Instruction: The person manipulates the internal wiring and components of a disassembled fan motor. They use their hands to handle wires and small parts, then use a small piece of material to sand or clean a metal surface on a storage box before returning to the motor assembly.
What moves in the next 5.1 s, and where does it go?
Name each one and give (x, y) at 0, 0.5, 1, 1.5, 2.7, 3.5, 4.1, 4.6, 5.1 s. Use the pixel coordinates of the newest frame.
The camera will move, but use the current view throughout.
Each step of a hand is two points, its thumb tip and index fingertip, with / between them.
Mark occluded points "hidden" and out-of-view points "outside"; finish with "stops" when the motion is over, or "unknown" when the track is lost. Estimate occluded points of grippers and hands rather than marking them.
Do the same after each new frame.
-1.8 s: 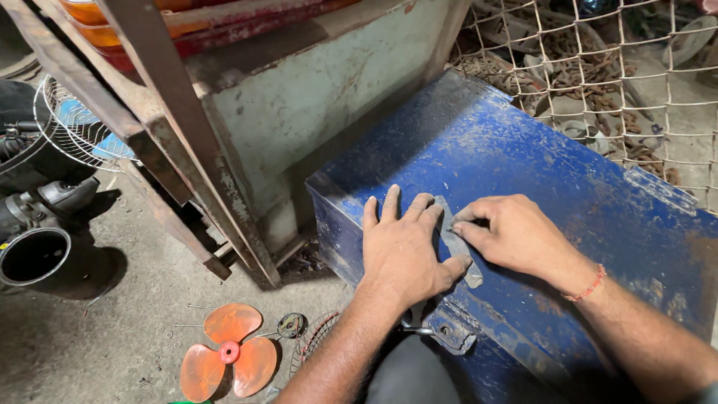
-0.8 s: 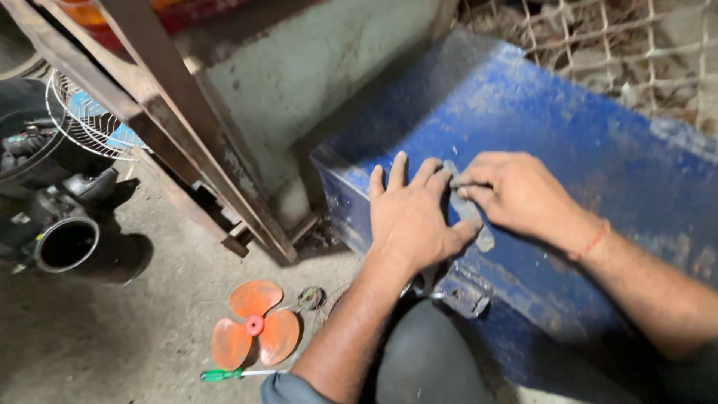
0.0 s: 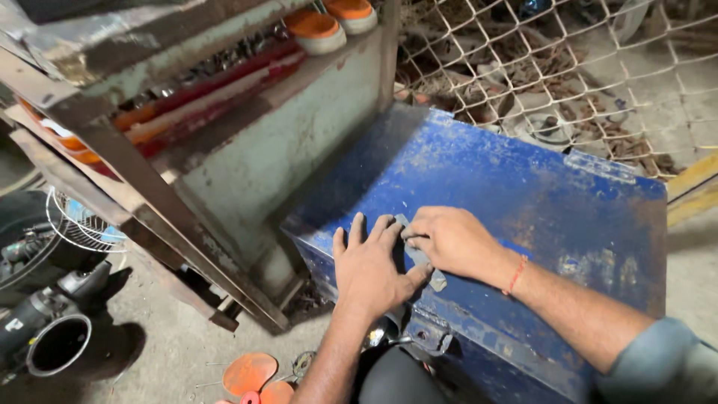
small dark carbon brush: (406, 239) (417, 252) (419, 252) (425, 257) (412, 232) (411, 230) (411, 230) (408, 225) (426, 246)
right hand: (413, 244)/(409, 239) (420, 255)/(416, 251) (425, 254)/(421, 250) (428, 256)/(426, 251) (418, 238)/(416, 233) (417, 235)/(415, 229) (417, 236)/(415, 230) (414, 232)/(412, 226) (434, 248)/(427, 241)

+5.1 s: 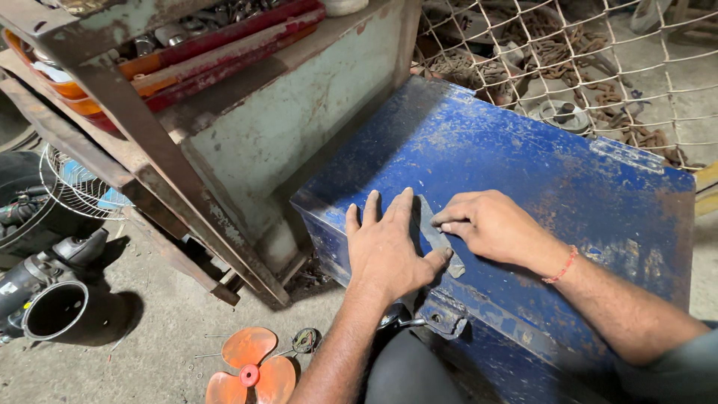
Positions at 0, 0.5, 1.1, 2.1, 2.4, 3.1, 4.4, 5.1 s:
right hand: (446, 228)/(438, 220) (444, 232)/(435, 220) (433, 229)/(428, 222) (432, 224)/(427, 212) (437, 224)/(434, 211) (445, 226)/(440, 210) (441, 236)/(435, 229) (440, 233)/(433, 227)

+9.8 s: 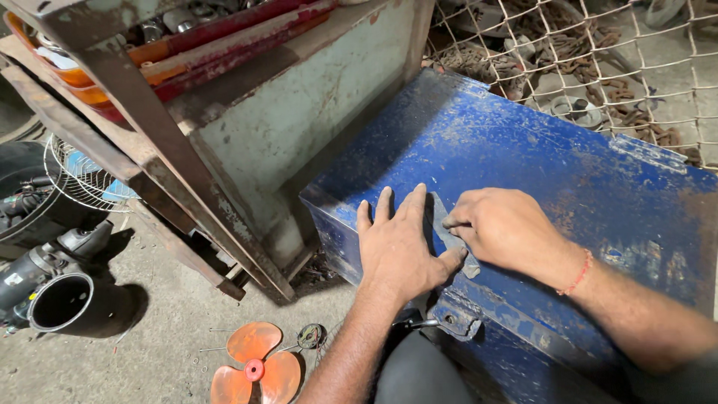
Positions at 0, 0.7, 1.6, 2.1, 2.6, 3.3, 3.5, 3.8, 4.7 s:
round motor end cap with red wire: (312, 336) (312, 336) (312, 336) (312, 336) (312, 336) (312, 336) (312, 336) (312, 336) outside
left hand: (459, 256)/(416, 184) (459, 257)/(418, 186) (460, 251)/(415, 184) (424, 238)/(385, 185) outside outside outside outside (302, 382)/(308, 384)
right hand: (454, 227)/(449, 224) (456, 227)/(446, 224) (454, 220)/(441, 217) (449, 192)/(450, 180) (350, 328)/(343, 308) outside/(269, 394) (298, 383)/(298, 373) (341, 340)/(344, 334) (319, 339)/(321, 340)

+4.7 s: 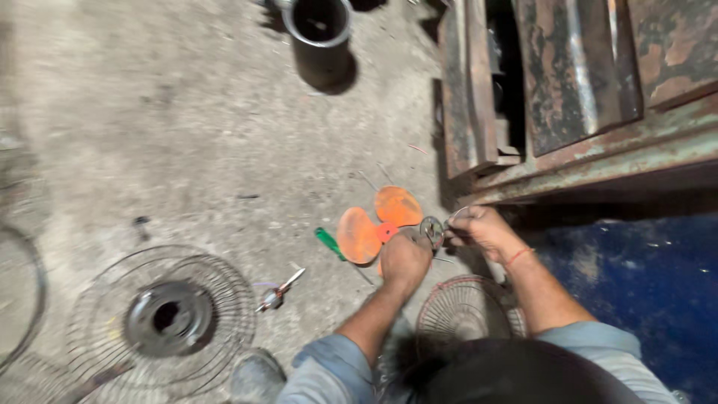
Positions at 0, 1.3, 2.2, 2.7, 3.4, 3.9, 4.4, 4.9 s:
small dark carbon brush: hidden (277, 403) (289, 317) (269, 294) (230, 353) (245, 381) (222, 391) (227, 395)
left hand: (423, 237)/(420, 241) (182, 358)/(184, 371) (142, 311)/(181, 314) outside/(188, 256) (127, 356)/(217, 275) (166, 376)/(250, 316) outside/(267, 305) outside/(268, 318)
right hand: (451, 221)/(450, 222) (288, 385)/(286, 383) (309, 316)/(286, 299) (291, 297)/(266, 263) (255, 359)/(238, 324) (286, 376)/(253, 324) (272, 376)/(199, 356) (270, 378)/(187, 371)

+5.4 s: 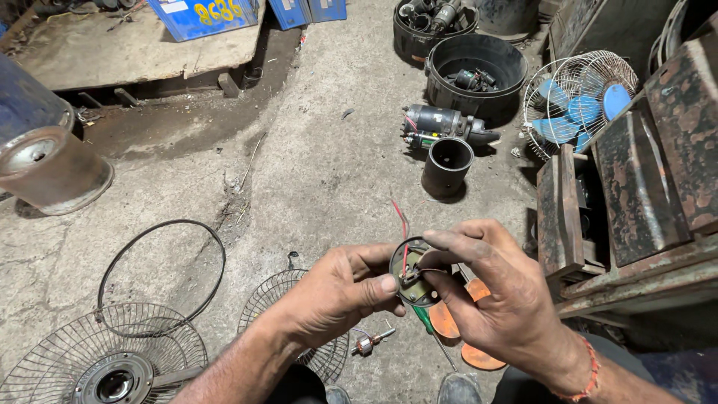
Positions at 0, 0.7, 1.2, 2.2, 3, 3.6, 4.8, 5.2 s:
left hand: (393, 281)/(423, 261) (402, 302)/(413, 248) (410, 302)/(407, 245) (406, 298)/(415, 251) (397, 285)/(422, 258) (405, 293)/(418, 254) (394, 283)/(420, 261) (397, 280)/(423, 263)
right hand: (432, 279)/(429, 233) (424, 293)/(434, 236) (434, 278)/(452, 235) (434, 285)/(456, 244) (429, 284)/(443, 231) (428, 285)/(437, 236) (428, 286)/(437, 235) (425, 287)/(438, 230)

